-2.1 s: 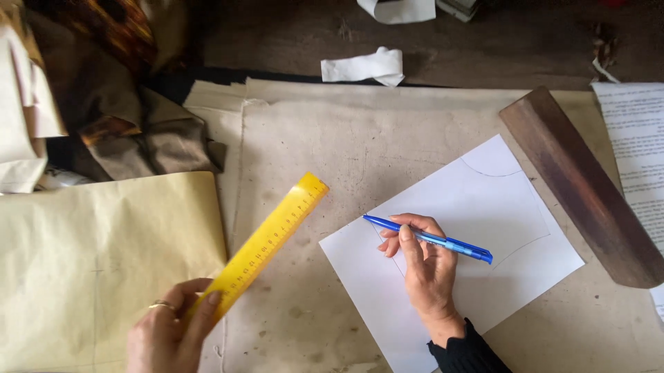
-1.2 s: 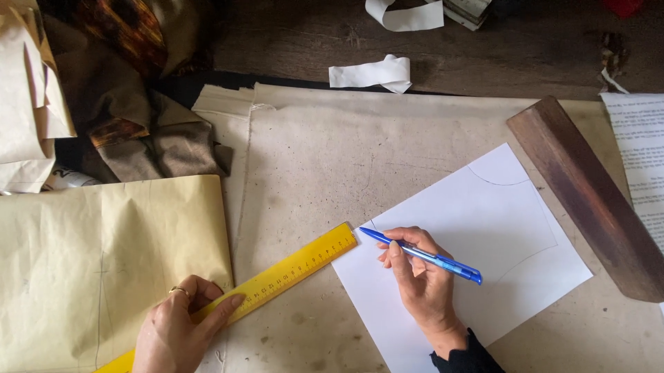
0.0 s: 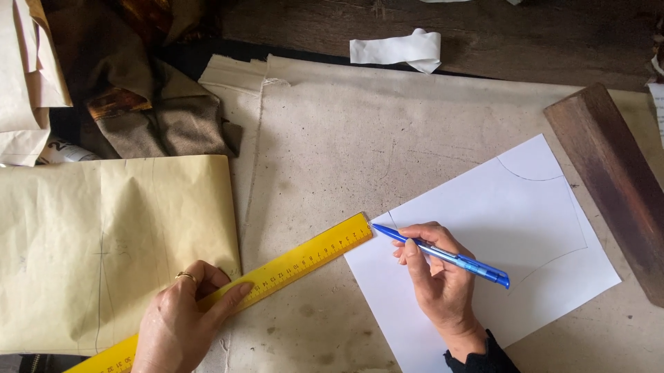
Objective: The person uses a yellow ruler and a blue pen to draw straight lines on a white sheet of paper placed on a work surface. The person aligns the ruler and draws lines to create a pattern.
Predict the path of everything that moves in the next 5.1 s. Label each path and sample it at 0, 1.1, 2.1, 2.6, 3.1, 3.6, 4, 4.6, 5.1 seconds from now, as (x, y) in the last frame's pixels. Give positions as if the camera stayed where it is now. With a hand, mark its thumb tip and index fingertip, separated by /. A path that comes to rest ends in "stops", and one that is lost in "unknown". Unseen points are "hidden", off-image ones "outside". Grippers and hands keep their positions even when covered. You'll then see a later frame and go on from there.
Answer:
yellow ruler: (220, 299) (220, 300) (218, 301) (214, 303) (236, 346) (257, 366) stops
blue pen: (441, 254) (437, 251) (447, 254) (475, 308) (481, 323) (482, 326) (488, 337) (483, 335) (482, 335)
left hand: (246, 286)/(225, 297) (245, 286)/(224, 298) (246, 285)/(226, 297) (246, 287)/(224, 298) (263, 334)/(240, 336) (278, 354)/(252, 361) stops
right hand: (408, 244)/(402, 236) (405, 243)/(399, 235) (412, 245)/(408, 240) (438, 294)/(431, 281) (444, 311)/(437, 298) (447, 312)/(440, 302) (452, 324)/(445, 314) stops

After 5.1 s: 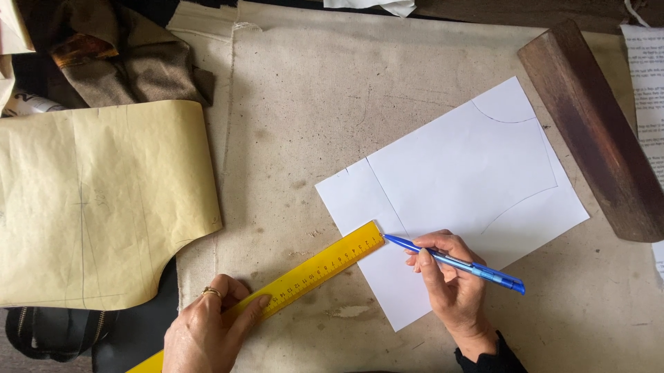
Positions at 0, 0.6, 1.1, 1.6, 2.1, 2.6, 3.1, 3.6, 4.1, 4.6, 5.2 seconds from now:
yellow ruler: (246, 309) (250, 306) (110, 134) (359, 210) (361, 209) (359, 208) stops
blue pen: (454, 262) (457, 260) (476, 249) (473, 253) (471, 252) (473, 252) (474, 251) (474, 252) (473, 251) (460, 274) (422, 207)
left hand: (263, 299)/(240, 308) (262, 298)/(243, 304) (55, 92)/(39, 99) (349, 188)/(328, 176) (353, 189)/(332, 184) (352, 190)/(332, 184) (352, 190)/(332, 182) stops
right hand: (423, 254)/(417, 246) (423, 254)/(417, 245) (450, 236)/(433, 223) (448, 242)/(431, 222) (446, 240)/(430, 221) (448, 239)/(431, 219) (450, 239)/(433, 219) (449, 238)/(432, 218) (447, 239)/(431, 219) (430, 259)/(417, 248) (398, 200)/(387, 181)

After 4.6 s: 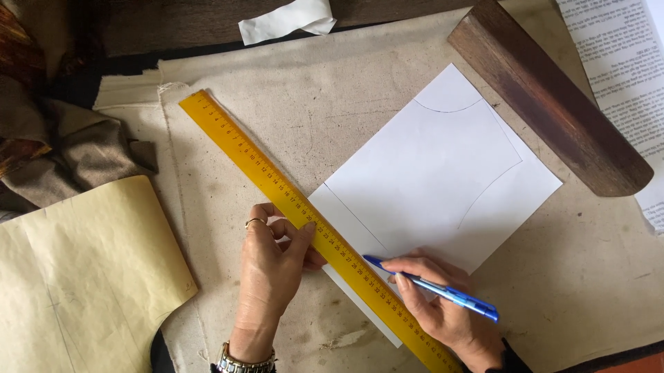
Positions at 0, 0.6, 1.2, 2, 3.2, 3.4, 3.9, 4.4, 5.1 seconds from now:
yellow ruler: (321, 234) (321, 235) (321, 236) (358, 192) (383, 160) (349, 179) (32, 294) (155, 365) (211, 347)
blue pen: (432, 287) (375, 231) (404, 253) (461, 275) (495, 284) (474, 285) (446, 302) (495, 291) (507, 274)
white sheet with drawn pattern: (426, 198) (426, 198) (426, 198) (428, 205) (351, 199) (383, 146) stops
left hand: (309, 221)/(291, 218) (310, 222)/(289, 215) (311, 222)/(292, 218) (337, 228)/(319, 207) (293, 300)/(281, 272) (402, 348)/(359, 276) (157, 351)/(167, 342) (152, 364)/(150, 344) (213, 344)/(213, 330)
right hand: (399, 278)/(385, 269) (349, 230)/(335, 212) (369, 251)/(357, 248) (445, 299)/(451, 257) (460, 310)/(476, 261) (439, 309)/(455, 265) (432, 314)/(413, 296) (476, 313)/(464, 285) (480, 270)/(464, 239)

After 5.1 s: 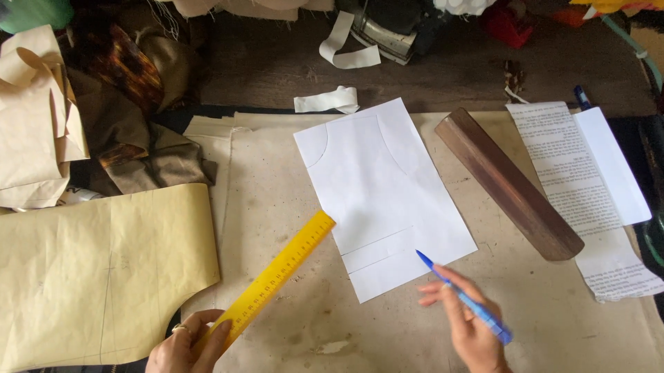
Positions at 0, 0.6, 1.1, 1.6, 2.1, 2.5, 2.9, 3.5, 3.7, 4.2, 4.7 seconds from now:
yellow ruler: (221, 332) (231, 313) (234, 310) stops
blue pen: (464, 296) (432, 267) (428, 269) stops
left hand: (224, 326)/(224, 319) (252, 303)/(238, 314) (256, 299)/(239, 308) stops
right hand: (444, 290)/(435, 269) (405, 262)/(403, 253) (403, 262)/(400, 252) stops

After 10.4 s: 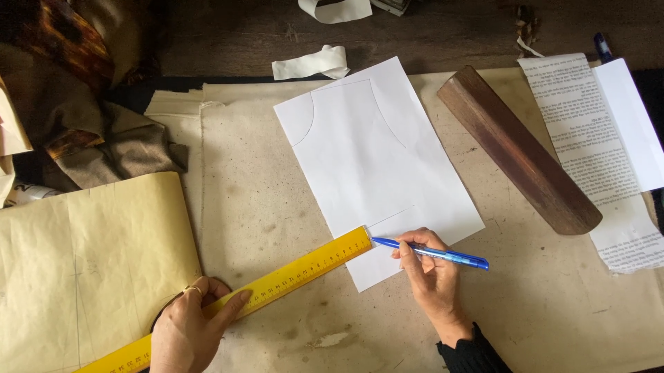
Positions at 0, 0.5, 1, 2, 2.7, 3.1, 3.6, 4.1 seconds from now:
yellow ruler: (221, 304) (218, 305) (218, 305) (218, 305) (196, 277) (156, 219) stops
blue pen: (431, 252) (428, 251) (428, 251) (427, 257) (413, 156) (389, 147) (384, 159) (382, 159)
left hand: (245, 295)/(227, 307) (243, 296)/(222, 306) (242, 295)/(223, 307) (242, 296)/(223, 306) (220, 268)/(188, 267) (194, 202)/(173, 209) (204, 203)/(185, 211) (205, 201)/(186, 212)
right hand: (402, 248)/(398, 243) (399, 249)/(397, 236) (400, 249)/(397, 242) (400, 252)/(395, 248) (382, 155)/(381, 146) (367, 141)/(361, 141) (361, 156)/(359, 153) (357, 159)/(355, 154)

